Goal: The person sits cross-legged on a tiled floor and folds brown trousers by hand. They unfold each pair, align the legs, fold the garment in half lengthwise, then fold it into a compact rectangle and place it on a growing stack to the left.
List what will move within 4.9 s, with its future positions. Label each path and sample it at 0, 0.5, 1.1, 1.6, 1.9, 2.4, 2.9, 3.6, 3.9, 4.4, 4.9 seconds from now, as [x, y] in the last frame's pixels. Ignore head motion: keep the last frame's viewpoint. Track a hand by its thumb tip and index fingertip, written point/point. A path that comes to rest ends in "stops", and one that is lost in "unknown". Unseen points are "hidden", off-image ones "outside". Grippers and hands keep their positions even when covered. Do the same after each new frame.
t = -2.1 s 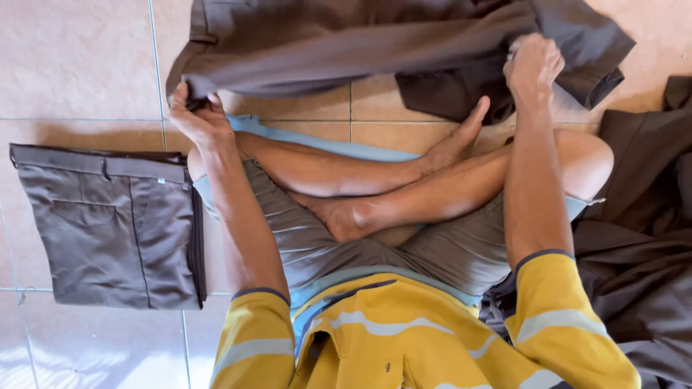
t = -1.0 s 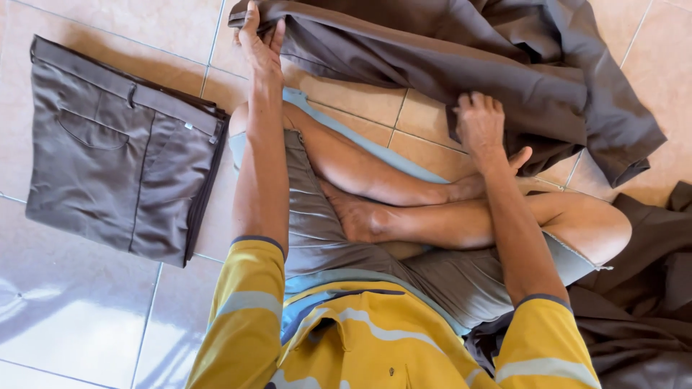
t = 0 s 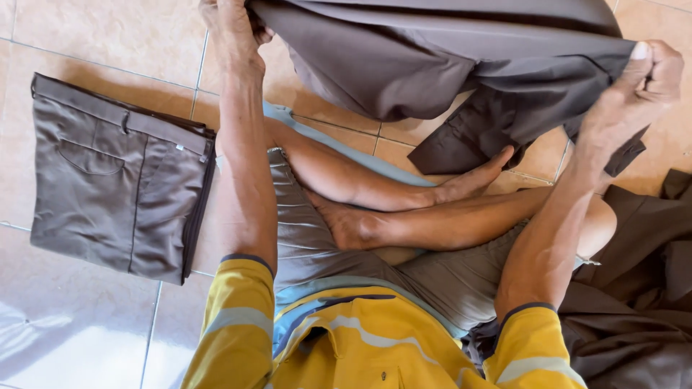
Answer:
brown trousers: [443, 54] [434, 59] [427, 63] [424, 73] [406, 74] [390, 62] [413, 44] [412, 47] [417, 44] [418, 61] [423, 72]
right hand: [644, 51]/[628, 57] [439, 123]/[449, 125] [466, 116]/[473, 108] [455, 130]/[449, 135] [466, 96]/[493, 72] [546, 78]/[554, 63] [576, 2]/outside [416, 96]/[437, 67] [459, 89]/[454, 81] [547, 123]/[549, 113] [451, 143]/[460, 121]

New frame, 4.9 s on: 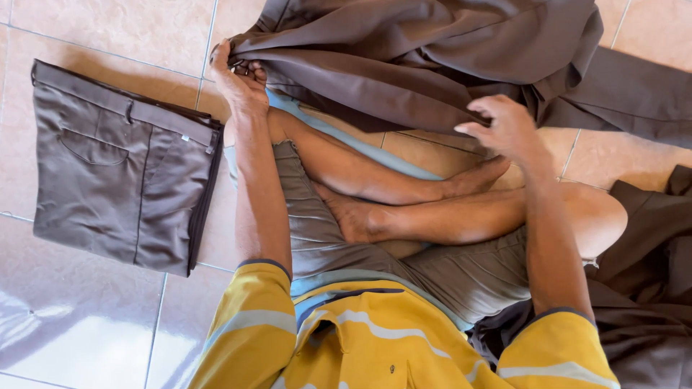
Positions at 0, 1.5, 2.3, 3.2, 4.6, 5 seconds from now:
brown trousers: [432, 59] [417, 59] [414, 77] [411, 96] [404, 95] [440, 77]
left hand: [226, 44]/[234, 53] [208, 53]/[220, 57] [213, 52]/[222, 53] [215, 48]/[231, 45] [220, 48]/[227, 58] [442, 98]/[452, 32]
right hand: [459, 132]/[468, 110] [479, 72]/[485, 55] [474, 44]/[478, 23] [494, 152]/[470, 128] [488, 130]/[485, 127] [485, 84]/[480, 82]

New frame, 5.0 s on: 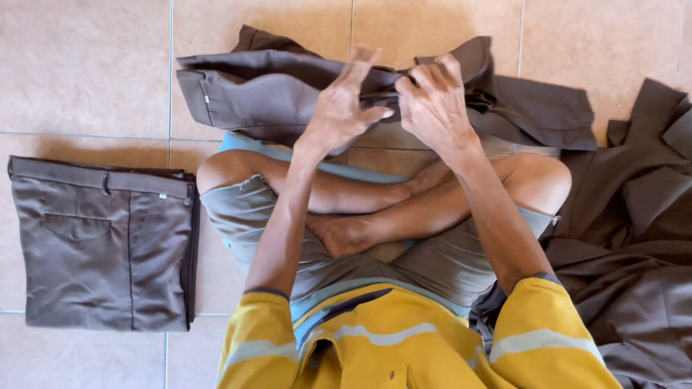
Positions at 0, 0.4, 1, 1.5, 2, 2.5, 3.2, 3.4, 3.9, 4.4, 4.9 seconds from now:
brown trousers: [373, 92] [344, 82] [309, 69] [262, 44] [295, 76] [339, 33] [319, 63] [312, 65] [318, 65] [306, 73] [317, 79]
left hand: [381, 109]/[373, 54] [305, 33]/[308, 43] [195, 11]/outside outside [122, 7]/[138, 6] [125, 81]/[133, 70] [289, 122]/[282, 93] [291, 124]/[284, 101] [309, 125]/[299, 97] [301, 121]/[291, 94] [306, 110]/[296, 90]
right hand: [411, 90]/[406, 88] [379, 77]/[394, 82] [385, 90]/[395, 97] [402, 91]/[409, 81] [457, 84]/[466, 86] [490, 92]/[496, 81] [429, 106]/[431, 94] [445, 93]/[456, 85] [465, 108]/[473, 100] [460, 111]/[471, 103] [465, 98]/[475, 99]

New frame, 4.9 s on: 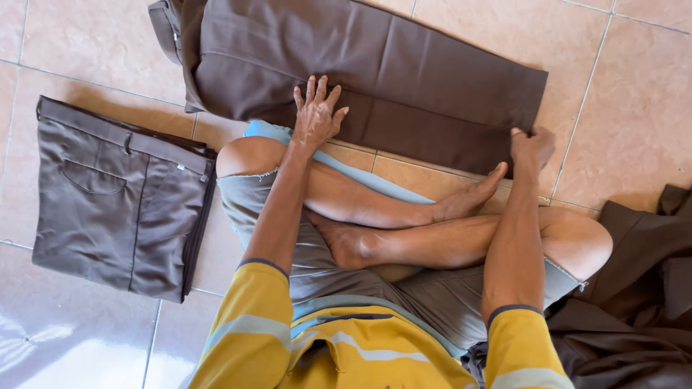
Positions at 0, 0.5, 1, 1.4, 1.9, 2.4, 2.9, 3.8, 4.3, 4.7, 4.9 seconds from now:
brown trousers: [362, 78] [373, 75] [366, 73] [373, 71] [373, 76] [351, 70] [355, 72] [377, 73] [345, 66] [408, 84] [437, 93]
left hand: [344, 109]/[338, 86] [328, 65]/[328, 43] [326, 43]/[330, 36] [393, 120]/[374, 84] [391, 118]/[373, 86] [385, 129]/[380, 103] [384, 142]/[383, 118] [385, 143]/[389, 121] [385, 145]/[386, 126] [398, 145]/[396, 132] [395, 130]/[389, 128]
right hand: [516, 129]/[527, 132] [523, 135]/[538, 132] [520, 136]/[535, 133] [528, 125]/[538, 131] [533, 128]/[547, 134] [496, 95]/[498, 99] [502, 112]/[511, 111] [494, 93]/[492, 94] [480, 105]/[499, 104] [540, 125]/[554, 122] [514, 127]/[557, 113]

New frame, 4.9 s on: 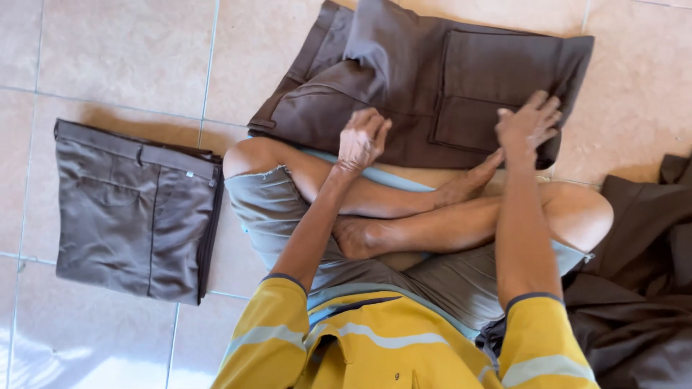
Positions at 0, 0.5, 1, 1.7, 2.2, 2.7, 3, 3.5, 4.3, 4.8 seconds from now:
brown trousers: [427, 89] [423, 95] [432, 96] [420, 82] [419, 85] [400, 74] [397, 72] [374, 73] [405, 88] [361, 73]
left hand: [388, 126]/[382, 124] [312, 100]/[280, 84] [331, 105]/[313, 96] [320, 121]/[303, 91] [325, 124]/[317, 91] [360, 102]/[360, 92] [411, 112]/[405, 108] [369, 111]/[365, 106] [406, 149]/[404, 126] [395, 150]/[386, 138]
right hand: [504, 115]/[544, 97] [436, 129]/[461, 98] [436, 130]/[462, 98] [432, 129]/[462, 99] [428, 130]/[460, 97] [411, 141]/[429, 104] [431, 130]/[433, 104] [512, 107]/[518, 117] [576, 100]/[577, 124] outside

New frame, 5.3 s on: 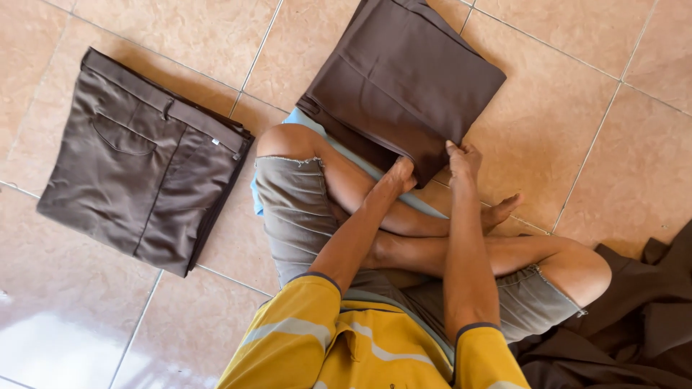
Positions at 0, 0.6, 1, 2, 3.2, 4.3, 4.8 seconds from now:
brown trousers: [402, 89] [418, 99] [428, 108] [432, 105] hidden [415, 114] [432, 103]
left hand: [421, 187]/[419, 176] [341, 94]/[335, 98] [343, 118]/[336, 109] [370, 106]/[361, 84] unknown
right hand: [451, 142]/[455, 147] [466, 147]/[466, 153] [475, 159]/[481, 165] [434, 140]/[461, 125] [464, 146]/[444, 140] [465, 161]/[472, 169] [448, 146]/[468, 130]

